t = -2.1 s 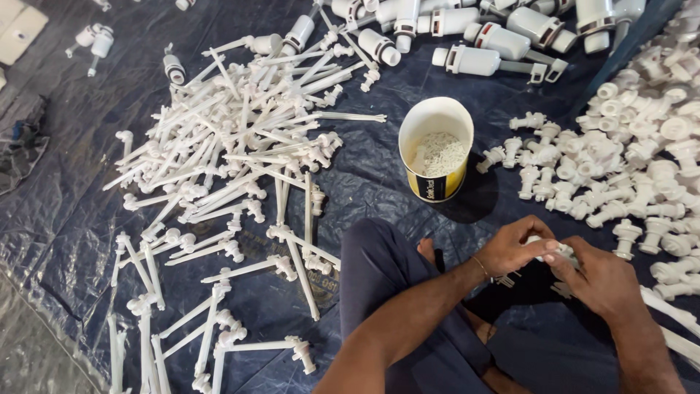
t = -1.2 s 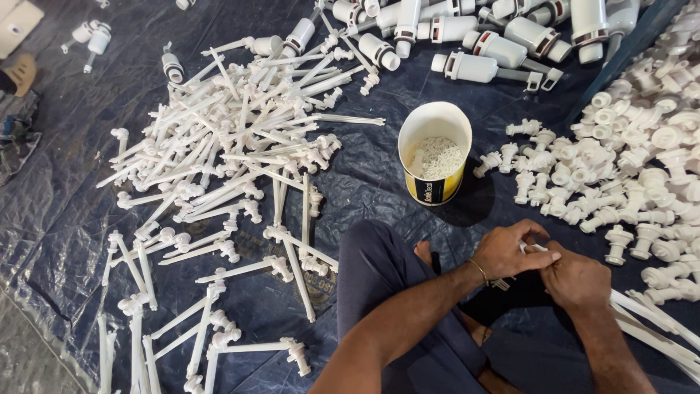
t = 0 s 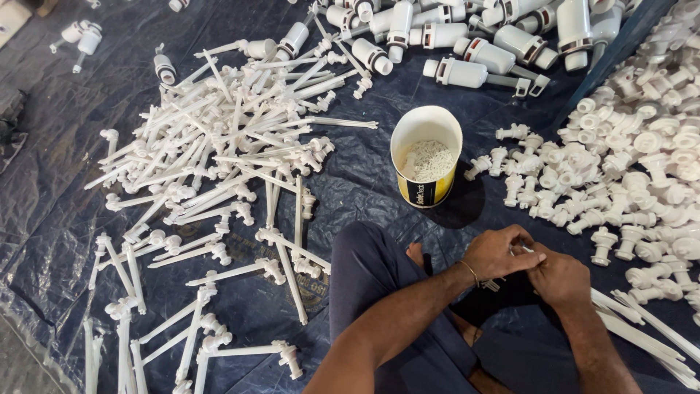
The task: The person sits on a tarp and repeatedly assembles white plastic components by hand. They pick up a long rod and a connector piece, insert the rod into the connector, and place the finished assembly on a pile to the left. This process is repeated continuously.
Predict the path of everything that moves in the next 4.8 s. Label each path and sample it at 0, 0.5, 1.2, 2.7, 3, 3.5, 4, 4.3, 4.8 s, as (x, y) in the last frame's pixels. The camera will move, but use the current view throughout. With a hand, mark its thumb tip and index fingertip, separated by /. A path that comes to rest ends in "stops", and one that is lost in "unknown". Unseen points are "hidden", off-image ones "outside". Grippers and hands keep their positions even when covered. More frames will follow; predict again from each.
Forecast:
white rod with connector attached: (525, 251) (524, 249) (523, 249) (497, 247) (526, 251) (524, 251) (525, 251) (529, 254) (523, 255)
left hand: (541, 260)/(526, 242) (540, 259)/(524, 241) (539, 261)/(524, 244) (517, 253)/(502, 241) (541, 259)/(525, 244) (539, 260)/(524, 244) (542, 260)/(524, 245) (544, 271)/(527, 249) (538, 272)/(519, 251)
right hand: (526, 251)/(529, 248) (524, 251)/(527, 248) (527, 255)/(525, 241) (503, 252)/(500, 244) (525, 257)/(523, 248) (526, 256)/(525, 250) (526, 255)/(523, 250) (532, 260)/(521, 250) (528, 268)/(510, 250)

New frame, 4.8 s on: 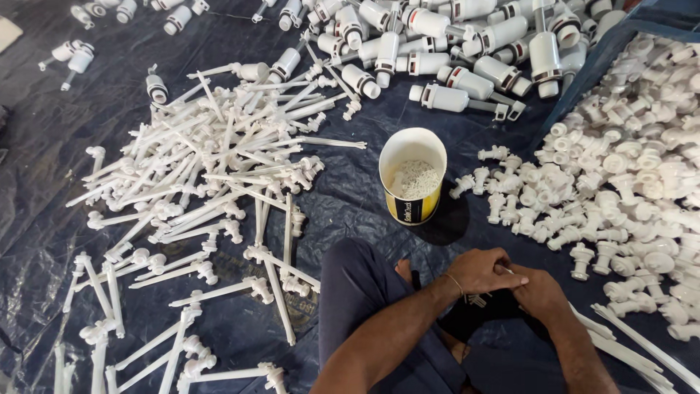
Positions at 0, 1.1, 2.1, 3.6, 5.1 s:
right hand: (512, 283)/(495, 266) (509, 268)/(511, 276) (511, 280)/(506, 272) stops

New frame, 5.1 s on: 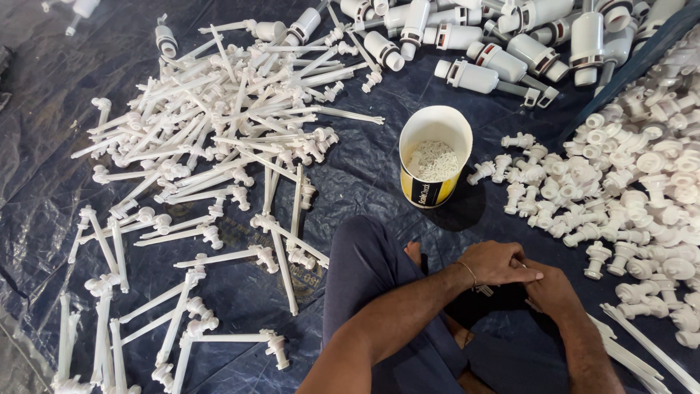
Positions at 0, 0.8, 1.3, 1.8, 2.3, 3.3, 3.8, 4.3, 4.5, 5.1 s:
white rod with connector attached: (522, 265) (526, 265) (544, 273) (641, 265) hidden hidden hidden hidden hidden hidden
white plastic connector: hidden hidden hidden hidden hidden (498, 256) (507, 254) (515, 255) (518, 259) (527, 269)
long white plastic rod: hidden hidden hidden hidden hidden hidden (594, 331) (587, 312) (597, 311) (590, 313)
left hand: (538, 279)/(517, 261) (542, 280)/(525, 260) (534, 277)/(513, 264) (511, 225)/(497, 213) (518, 242)/(512, 231) (510, 235)/(507, 238) (524, 250)/(516, 238) (538, 262)/(527, 254) (535, 265)/(530, 260) (544, 281)/(542, 273)
right hand: (523, 276)/(516, 268) (525, 270)/(524, 262) (550, 286)/(553, 271) (616, 258)/(637, 253) (545, 241)/(565, 220) (534, 294)/(555, 283) (547, 281)/(559, 276) (544, 286)/(560, 274) (553, 271)/(574, 258) (528, 285)/(554, 277)

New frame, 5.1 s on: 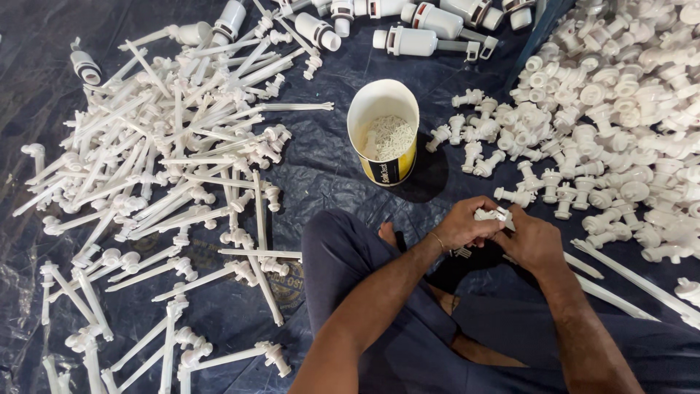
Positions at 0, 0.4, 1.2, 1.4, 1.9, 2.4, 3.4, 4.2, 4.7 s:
white plastic connector: (486, 216) (485, 212) (487, 214) (489, 214) (455, 184) (469, 195) (487, 213) (490, 215) (480, 212)
long white plastic rod: (547, 243) (556, 248) (564, 246) (565, 246) (517, 169) (532, 186) (515, 193) (551, 246) (542, 246)
left hand: (502, 224)/(500, 216) (500, 215)/(498, 212) (501, 219)/(498, 217) (501, 223)/(498, 219) (467, 188)/(460, 184) (482, 201)/(473, 191) (494, 221)/(491, 202) (508, 232)/(494, 213) (498, 213)/(491, 206)
right hand: (490, 230)/(512, 217) (489, 220)/(511, 220) (493, 224)/(516, 220) (494, 227)/(518, 219) (474, 247)/(477, 239) (491, 216)/(493, 206) (497, 213)/(498, 213) (496, 225)/(501, 214) (490, 216)/(494, 212)

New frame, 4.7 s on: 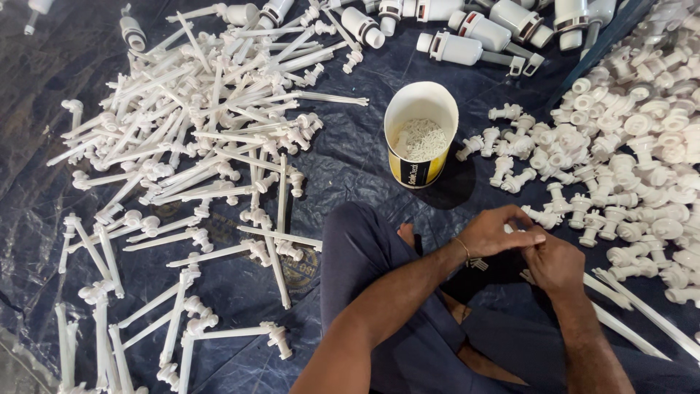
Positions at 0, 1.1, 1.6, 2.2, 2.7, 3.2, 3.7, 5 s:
white plastic connector: (542, 217) (529, 229) (502, 215) (518, 237) (518, 242) (512, 239) (497, 214) (494, 209)
long white plastic rod: (610, 321) (610, 321) (600, 313) (615, 306) (588, 287) (595, 289) (566, 225) (565, 214)
left hand: (532, 232)/(523, 224) (516, 231)/(526, 209) (524, 226)/(517, 214) (541, 243)/(546, 232) (540, 252)/(547, 243) (534, 246)/(534, 245) (513, 220)/(511, 215) (512, 214)/(508, 210)
right hand: (522, 234)/(525, 230) (528, 247)/(540, 227) (541, 282)/(549, 266) (529, 252)/(543, 237) (517, 264)/(548, 239) (521, 251)/(551, 244) (525, 246)/(547, 226) (508, 251)/(512, 243)

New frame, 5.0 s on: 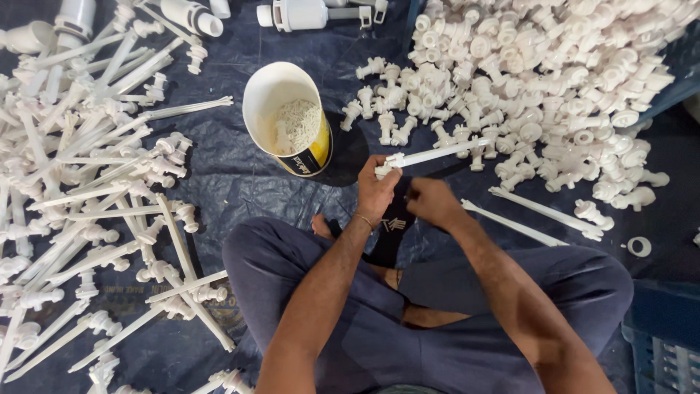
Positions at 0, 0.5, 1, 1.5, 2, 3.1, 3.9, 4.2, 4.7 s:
white plastic connector: (387, 166) (395, 174) (401, 177) (407, 182) (411, 187) hidden hidden hidden hidden
long white plastic rod: (441, 152) (450, 159) (454, 163) (455, 163) (474, 205) hidden hidden hidden hidden
left hand: (399, 168)/(395, 166) (407, 175)/(403, 167) (415, 180)/(410, 170) (421, 186)/(412, 170) (414, 200)/(412, 181) (354, 154)/(351, 159) (384, 154)/(377, 152) (397, 160)/(388, 156) (406, 171)/(398, 163)
right hand: (411, 201)/(411, 192) (425, 173)/(423, 164) (416, 179)/(419, 170) (414, 182)/(418, 178) (414, 192)/(425, 180) (451, 174)/(455, 164) (467, 156)/(490, 129) (455, 168)/(476, 135) (459, 170)/(462, 155)

